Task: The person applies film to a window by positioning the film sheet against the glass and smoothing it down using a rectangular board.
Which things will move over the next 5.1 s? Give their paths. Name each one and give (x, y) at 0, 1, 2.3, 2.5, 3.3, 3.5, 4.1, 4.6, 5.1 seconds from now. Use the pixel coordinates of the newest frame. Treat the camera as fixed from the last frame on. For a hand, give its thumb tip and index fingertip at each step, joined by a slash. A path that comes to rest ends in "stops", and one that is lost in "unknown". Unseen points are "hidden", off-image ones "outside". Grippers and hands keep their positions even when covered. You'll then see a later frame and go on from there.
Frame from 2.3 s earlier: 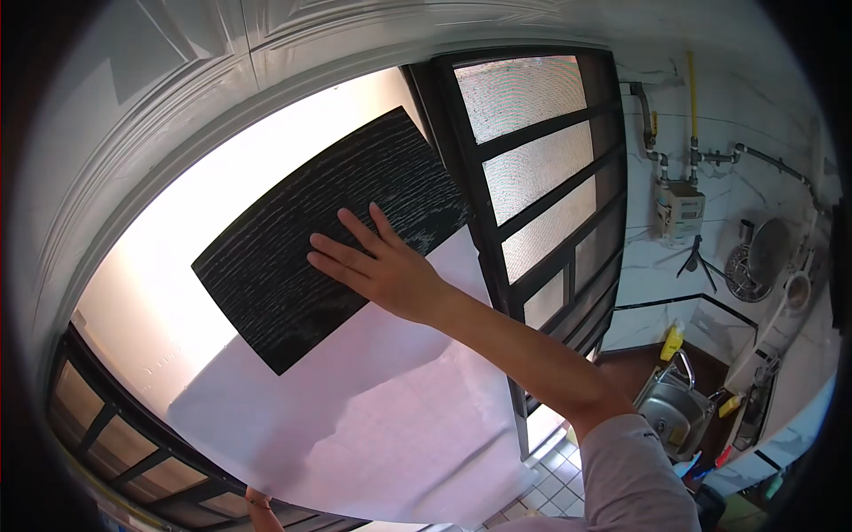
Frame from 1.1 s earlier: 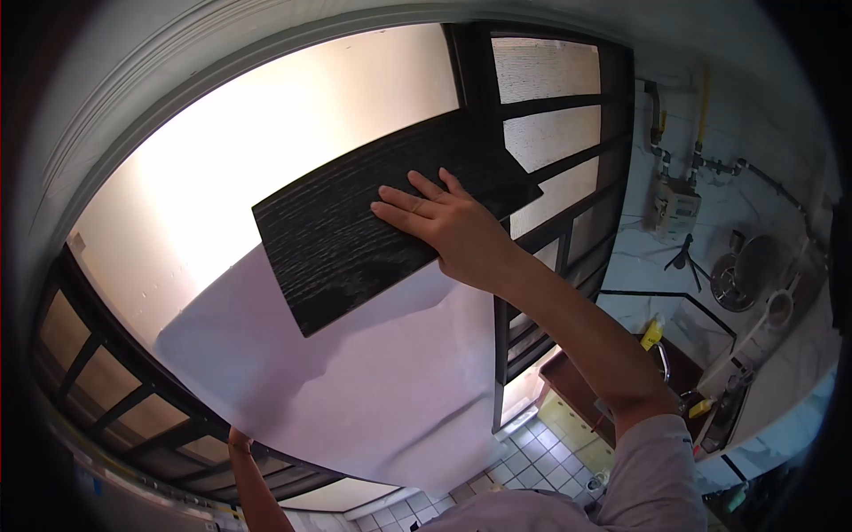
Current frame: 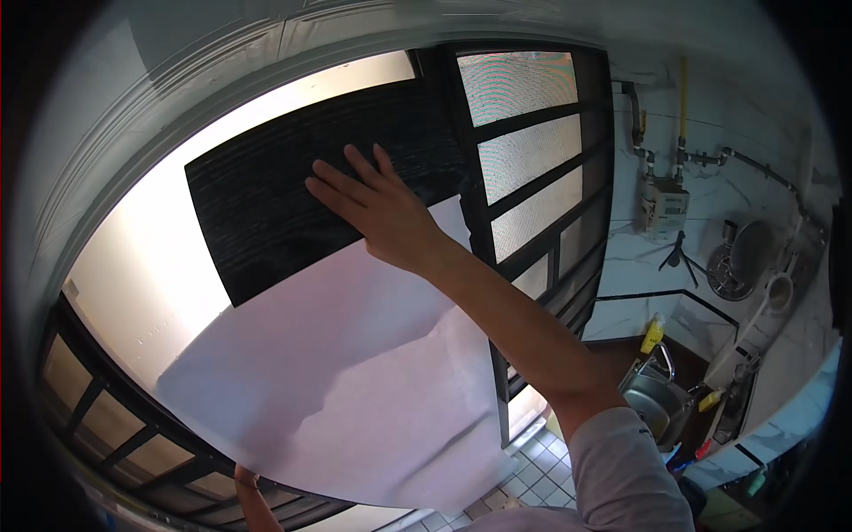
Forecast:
rectangular board with black wood-grain face: (319, 182) (278, 309) (182, 255) (198, 286) (165, 322) (121, 286) (143, 351) (106, 327) (137, 306)
large white film sheet with backing: hidden hidden hidden hidden (341, 403) (341, 399) (335, 401) (336, 398) (359, 398)
right hand: (360, 209)/(314, 182) (345, 295)/(285, 278) (219, 208)/(178, 196) (229, 234)/(190, 221) (186, 288)/(145, 267) (145, 263)/(103, 243) (148, 320)/(117, 305) (112, 302)/(87, 286) (155, 271)/(121, 264)

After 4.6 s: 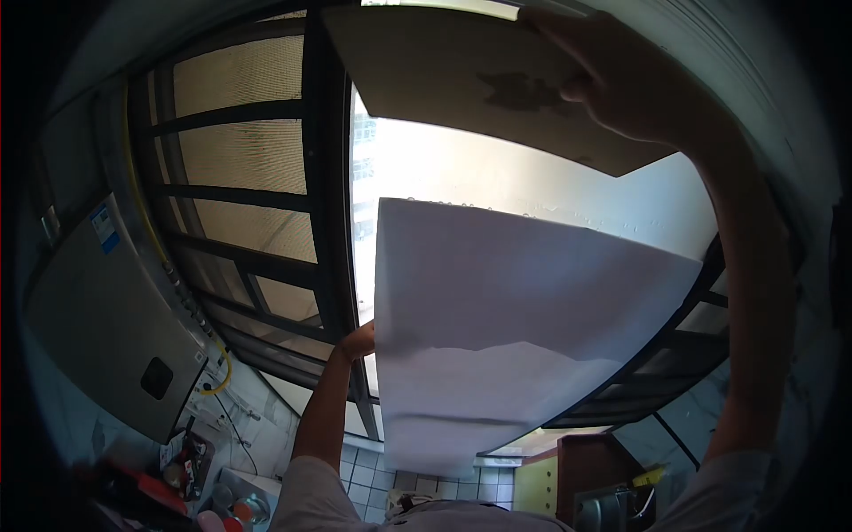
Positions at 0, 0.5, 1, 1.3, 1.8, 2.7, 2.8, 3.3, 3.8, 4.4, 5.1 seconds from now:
rectangular board with black wood-grain face: (495, 82) (589, 125) (642, 171) (648, 185) (714, 166) (678, 224) (683, 221) (711, 172) (689, 177) (627, 177) (589, 127)
large white film sheet with backing: (503, 326) (502, 338) (505, 335) (509, 333) (508, 333) (503, 335) (503, 335) (502, 342) (502, 344) (495, 345) (493, 344)
left hand: (404, 341)/(412, 325) (398, 347)/(404, 338) (382, 351)/(392, 337) (386, 348)/(394, 339) (382, 358)/(398, 349) (380, 359)/(388, 347) (381, 350)/(389, 342) (381, 350)/(386, 348) (386, 353)/(390, 352) (384, 356)/(388, 350) (390, 354)/(394, 352)
right hand: (563, 85)/(529, 32) (645, 137)/(626, 91) (693, 179)/(683, 142) (702, 190)/(687, 149) (750, 184)/(742, 146) (716, 228)/(707, 195) (719, 223)/(712, 188) (745, 195)/(742, 160) (733, 210)/(730, 168) (688, 194)/(681, 151) (662, 143)/(652, 89)

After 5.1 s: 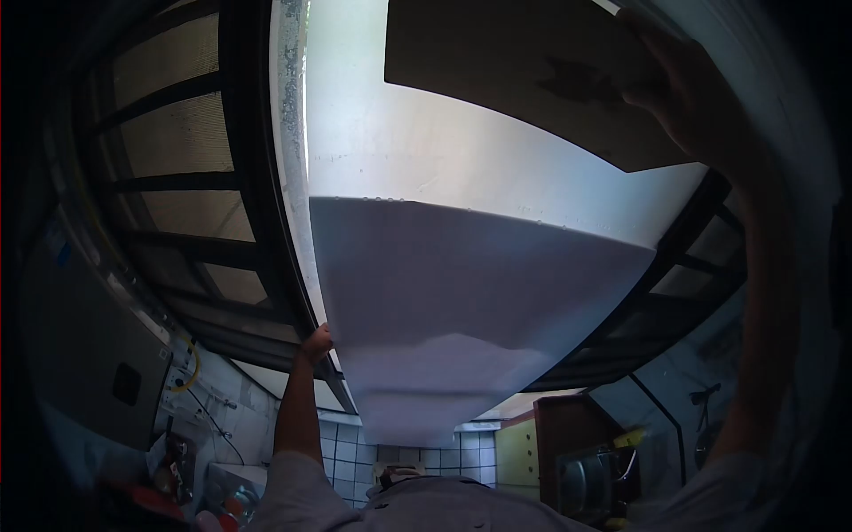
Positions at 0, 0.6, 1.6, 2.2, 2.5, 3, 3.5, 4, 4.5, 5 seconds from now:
rectangular board with black wood-grain face: (535, 69) (465, 99) (388, 130) (396, 148) (577, 94) (593, 191) (650, 181) (628, 212) (647, 188) (648, 156)
left hand: (346, 330)/(351, 328) (349, 332)/(353, 332) (352, 338)/(354, 339) (352, 351)/(355, 342) (345, 347)/(347, 340) (341, 343)/(346, 333) (337, 356)/(341, 349) (333, 357)/(337, 352) (340, 346)/(343, 343) (340, 347)/(344, 343)
right hand: (628, 87)/(615, 25) (560, 108)/(529, 52) (480, 119)/(439, 67) (475, 148)/(449, 110) (641, 118)/(632, 72) (644, 190)/(628, 147) (693, 186)/(681, 148) (672, 218)/(658, 195) (686, 194)/(680, 161) (694, 188)/(692, 159)

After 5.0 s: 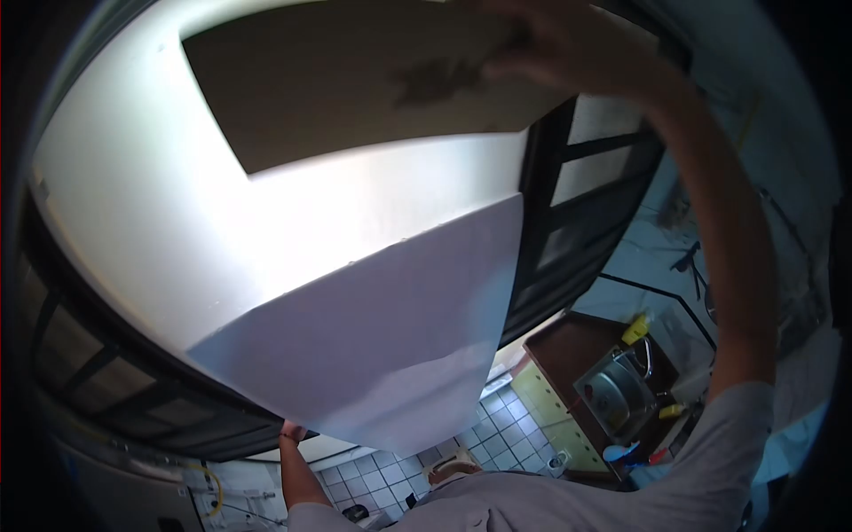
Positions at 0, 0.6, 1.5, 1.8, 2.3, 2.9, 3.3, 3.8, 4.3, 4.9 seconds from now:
rectangular board with black wood-grain face: (373, 80) (314, 212) (201, 268) (146, 204) (180, 307) (164, 314) (147, 246) (199, 305) (276, 188) (348, 182)
large white film sheet with backing: (389, 332) (377, 340) (376, 347) (382, 346) (383, 343) (384, 342) (386, 349) (385, 357) (396, 343) (396, 345)
left hand: (300, 407)/(303, 401) (295, 408)/(295, 396) (302, 407)/(306, 404) (307, 409)/(310, 403) (317, 414)/(320, 414) (319, 416)/(322, 415) (322, 417)/(325, 417) (326, 418)/(327, 412) (332, 428)/(331, 417) (327, 425)/(324, 414)
right hand: (483, 68)/(446, 31) (397, 165)/(357, 142) (252, 220)/(215, 213) (190, 150)/(143, 115) (217, 271)/(185, 262) (197, 281)/(164, 272) (189, 225)/(152, 207) (246, 270)/(215, 258) (378, 147)/(346, 129) (438, 141)/(393, 122)

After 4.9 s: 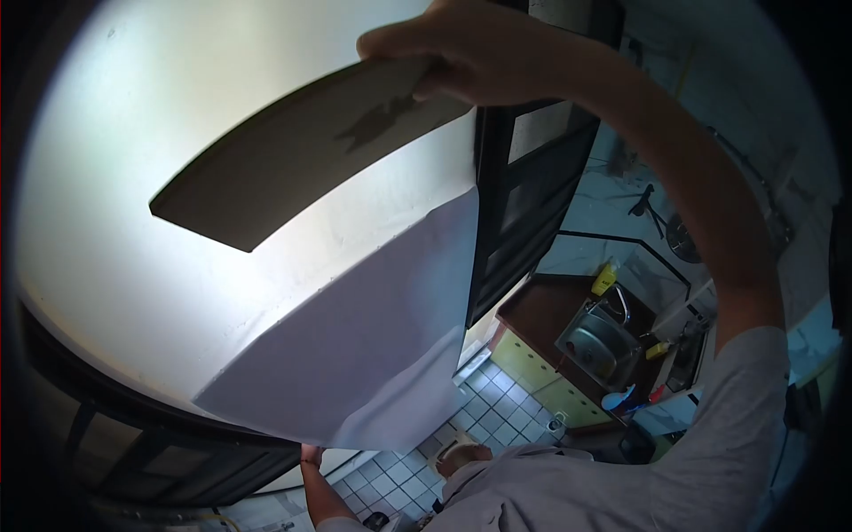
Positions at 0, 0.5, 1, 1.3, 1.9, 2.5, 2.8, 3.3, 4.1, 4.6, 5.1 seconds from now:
rectangular board with black wood-grain face: (319, 144) (377, 167) (379, 200) (340, 136) (355, 208) (363, 206) (355, 180) (298, 256) (267, 248) (282, 280) (438, 398)
large white film sheet with backing: (373, 339) (368, 336) (367, 337) (370, 339) (379, 338) (382, 336) (378, 341) (369, 349) (368, 356) stops
left hand: (324, 437)/(318, 426) (316, 438)/(310, 430) (320, 436)/(318, 427) (325, 438)/(323, 432) (328, 441)/(326, 435) (328, 426)/(326, 422) (325, 427)/(323, 422) (313, 424)/(309, 417) (240, 411)/(200, 398) (231, 355)/(206, 338) (387, 463)/(383, 450)
right hand: (411, 91)/(365, 74) (439, 120)/(413, 109) (440, 147)/(425, 142) (445, 99)/(430, 82) (434, 164)/(417, 152) (443, 158)/(421, 147) (439, 153)/(417, 135) (366, 206)/(339, 195) (316, 200)/(287, 193) (356, 220)/(314, 196) (507, 370)/(503, 342)

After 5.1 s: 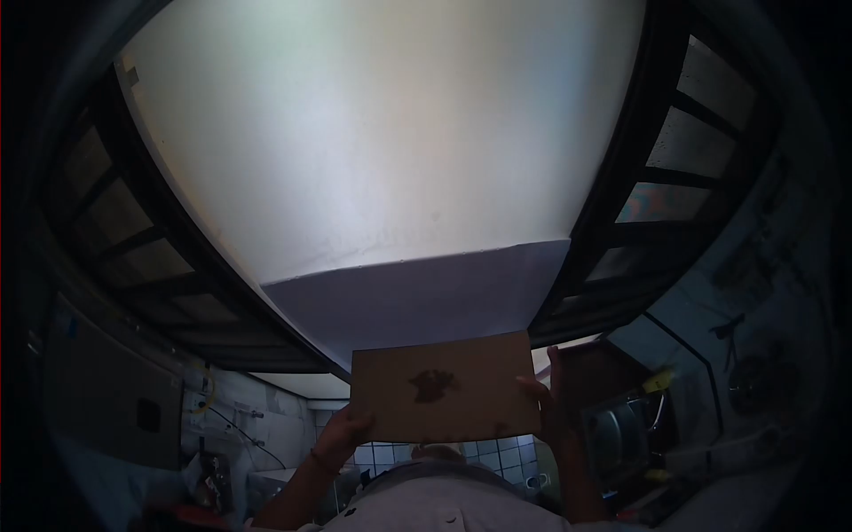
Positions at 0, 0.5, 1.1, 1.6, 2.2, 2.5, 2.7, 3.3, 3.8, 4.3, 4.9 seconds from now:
rectangular board with black wood-grain face: (443, 390) (421, 200) (418, 192) (399, 167) (299, 148) (292, 187) (300, 233) (281, 225) (364, 140) (433, 209) (513, 190)
left hand: (369, 413)/(374, 402) (316, 233)/(264, 186) (347, 197)/(292, 173) (322, 171)/(261, 148) (232, 159)/(164, 145) (240, 191)/(172, 183) (258, 235)/(195, 227) (237, 233)/(176, 223) (294, 148)/(197, 138) (358, 212)/(279, 196) (440, 186)/(359, 160)
right hand: (512, 403)/(523, 378) (520, 195)/(544, 164) (505, 180)/(533, 158) (498, 160)/(530, 133) (387, 126)/(437, 89) (370, 174)/(415, 137) (363, 217)/(395, 187) (348, 215)/(382, 189) (465, 141)/(510, 104) (500, 208)/(536, 176) (587, 211)/(609, 165)

